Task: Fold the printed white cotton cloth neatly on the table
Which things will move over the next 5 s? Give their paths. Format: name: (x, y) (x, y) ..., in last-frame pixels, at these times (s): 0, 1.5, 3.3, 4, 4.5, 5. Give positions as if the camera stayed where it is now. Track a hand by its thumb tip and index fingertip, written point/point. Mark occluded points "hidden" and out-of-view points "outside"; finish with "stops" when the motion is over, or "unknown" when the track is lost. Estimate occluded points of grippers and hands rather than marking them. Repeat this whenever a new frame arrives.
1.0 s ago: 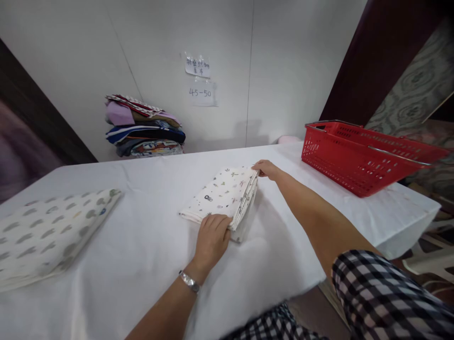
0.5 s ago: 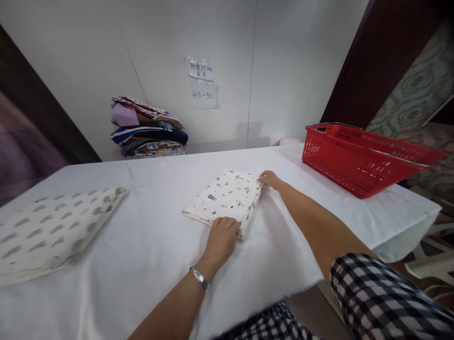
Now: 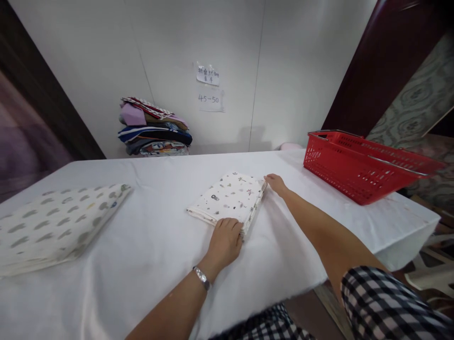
right hand: (264, 178)/(264, 178) (260, 192)/(266, 192) unknown

